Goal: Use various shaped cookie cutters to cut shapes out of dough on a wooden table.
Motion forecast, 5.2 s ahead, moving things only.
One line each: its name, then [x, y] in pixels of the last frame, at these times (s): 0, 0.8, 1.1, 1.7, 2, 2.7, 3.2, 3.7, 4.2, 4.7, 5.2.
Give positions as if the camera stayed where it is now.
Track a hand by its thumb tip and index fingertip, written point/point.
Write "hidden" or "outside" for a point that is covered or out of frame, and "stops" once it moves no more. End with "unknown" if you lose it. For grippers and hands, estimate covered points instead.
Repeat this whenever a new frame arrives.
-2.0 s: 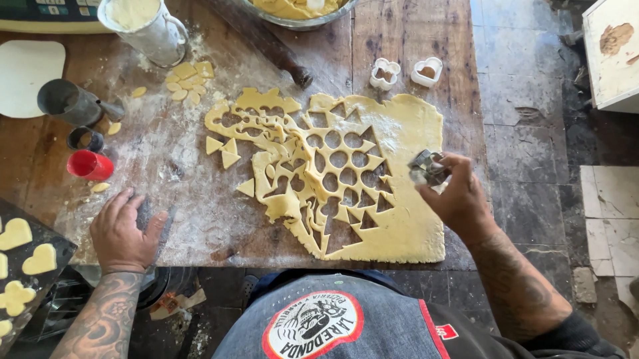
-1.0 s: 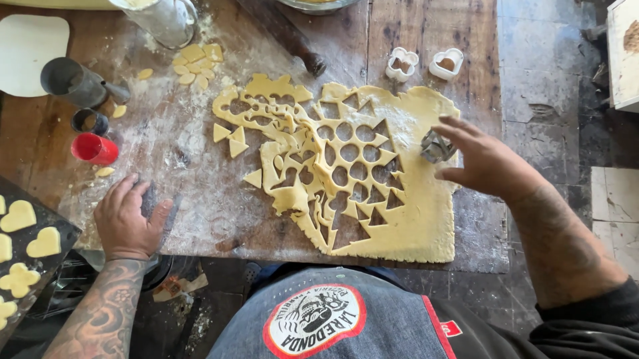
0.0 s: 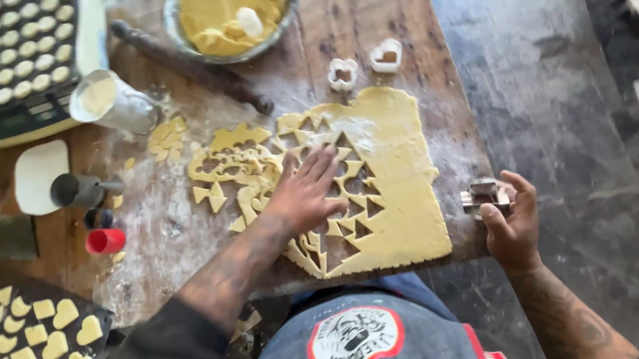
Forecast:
metal multi-sided cookie cutter: [485, 199] [496, 196] [509, 198] [499, 189] [450, 155] [350, 99] [360, 97] [456, 41] outside [372, 34] [403, 61]
white heart-shaped cookie cutter: [385, 56] [385, 56] [385, 56] [385, 56] [385, 56] [385, 56] [385, 56] [385, 56] [307, 30] [283, 25] [283, 25]
white flower-shaped cookie cutter: [342, 75] [342, 75] [342, 75] [342, 75] [342, 75] [342, 75] [342, 75] [342, 75] [293, 61] [282, 56] [282, 56]
left hand: [343, 200]/[328, 155] [404, 153]/[385, 109] [425, 278]/[445, 225] [391, 286]/[398, 222] [219, 244]/[200, 203] [213, 245]/[191, 211] [215, 241]/[193, 209] [216, 237]/[192, 207] [208, 244]/[184, 216] [211, 240]/[188, 212] [215, 237]/[193, 211]
right hand: [483, 203]/[501, 172] [504, 202]/[516, 172] [528, 202]/[524, 176] [508, 197]/[512, 168] [467, 158]/[454, 137] [356, 118]/[350, 80] [361, 104]/[355, 75] [468, 32]/[454, 27] outside [391, 22]/outside [401, 64]/[408, 41]

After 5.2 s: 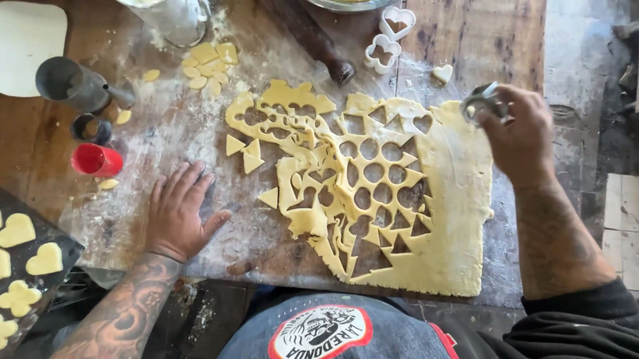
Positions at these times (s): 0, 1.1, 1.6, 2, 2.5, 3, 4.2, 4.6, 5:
metal multi-sided cookie cutter: [485, 105] [511, 57] [485, 122] [504, 100] [503, 120] [445, 140] [468, 144] [561, 126] [519, 149]
right hand: [485, 107]/[498, 88] [514, 64]/[520, 47] [477, 135]/[495, 108] [504, 100]/[500, 93] [505, 124]/[516, 110] [440, 158]/[453, 124] [457, 159]/[476, 129] [544, 126]/[547, 113] [524, 154]/[542, 136]

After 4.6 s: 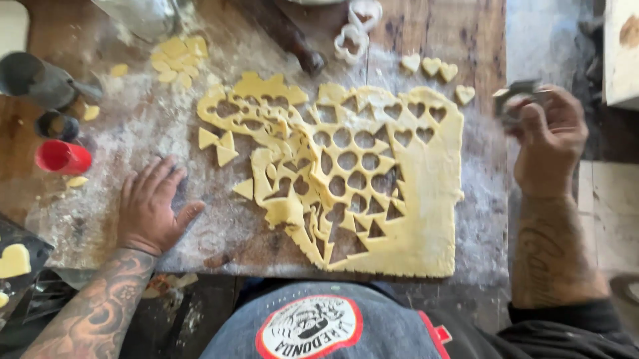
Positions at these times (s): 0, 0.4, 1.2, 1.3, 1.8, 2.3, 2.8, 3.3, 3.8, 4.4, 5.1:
metal multi-sided cookie cutter: [519, 106] [483, 131] [504, 121] [527, 123] [430, 147] [414, 156] [510, 173] [428, 177] [424, 172] [504, 206] [425, 201]
right hand: [503, 107]/[507, 94] [487, 135]/[503, 117] [502, 122]/[506, 109] [518, 132]/[531, 117] [422, 162]/[442, 138] [410, 164]/[423, 136] [498, 177]/[524, 160] [416, 192]/[439, 166] [422, 181]/[442, 156] [498, 218]/[530, 201] [411, 219]/[440, 186]

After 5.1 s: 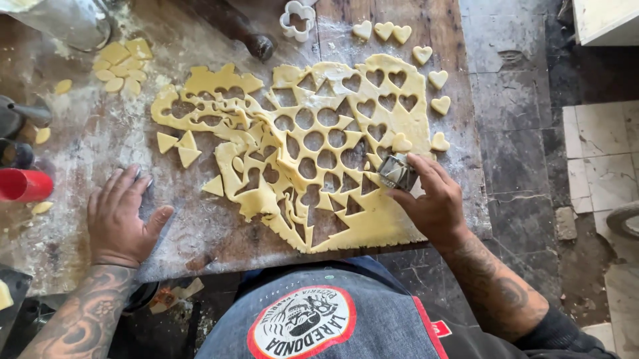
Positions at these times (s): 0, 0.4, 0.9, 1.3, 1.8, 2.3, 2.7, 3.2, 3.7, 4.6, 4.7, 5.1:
metal multi-sided cookie cutter: [398, 174] [398, 171] [422, 154] [486, 169] [417, 185] [396, 194] [396, 192] [483, 188] [470, 193] [462, 164] [459, 139] [412, 115]
right hand: [387, 193]/[411, 156] [389, 191]/[410, 152] [426, 159]/[431, 134] [475, 183]/[497, 157] [407, 204]/[429, 167] [385, 213]/[406, 177] [388, 213]/[405, 176] [476, 202]/[507, 174] [469, 199]/[498, 176] [461, 169]/[491, 144] [449, 153]/[478, 126] [407, 129]/[425, 91]

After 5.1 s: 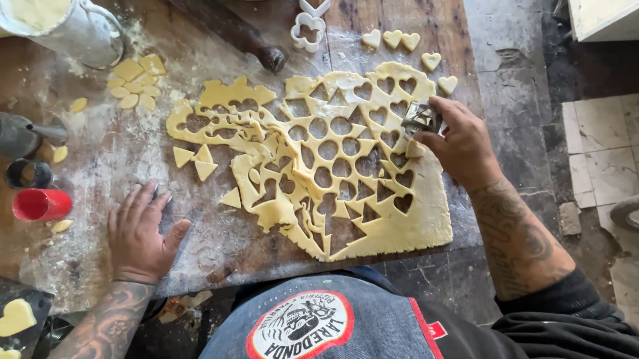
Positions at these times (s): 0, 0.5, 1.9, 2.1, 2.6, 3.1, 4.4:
metal multi-sided cookie cutter: [422, 120] [416, 112] [457, 129] [445, 134] [428, 144] [418, 146] [342, 212]
left hand: [185, 223]/[164, 193] [188, 220]/[164, 193] [191, 213]/[166, 186] [192, 214]/[169, 187] [193, 216]/[170, 187] [193, 217]/[171, 187] [185, 204]/[170, 178]
right hand: [417, 134]/[434, 96] [412, 137]/[422, 100] [455, 125]/[461, 107] [453, 131]/[462, 113] [425, 154]/[445, 121] [413, 159]/[431, 122] [367, 202]/[372, 181]

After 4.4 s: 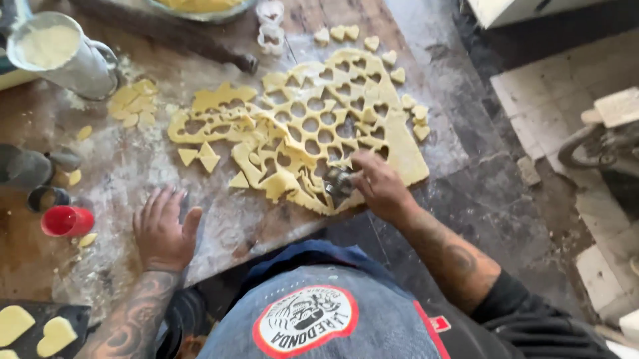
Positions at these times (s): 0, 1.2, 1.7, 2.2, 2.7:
metal multi-sided cookie cutter: [339, 182] hidden hidden hidden [310, 217]
small dough heart: [389, 58] [389, 58] [389, 58] [412, 78] [293, 185]
small dough heart: [397, 75] [407, 92] [408, 94] [406, 85] [312, 180]
small dough heart: [407, 102] [404, 130] [457, 147] [437, 138] [382, 140]
left hand: [199, 210]/[180, 192] [381, 112]/[371, 101] [384, 118]/[373, 111] [386, 104]/[378, 91] [283, 204]/[264, 194]
right hand: [359, 174]/[359, 155] [396, 142]/[398, 134] [447, 166]/[446, 157] [429, 153]/[427, 143] [390, 143]/[386, 136]

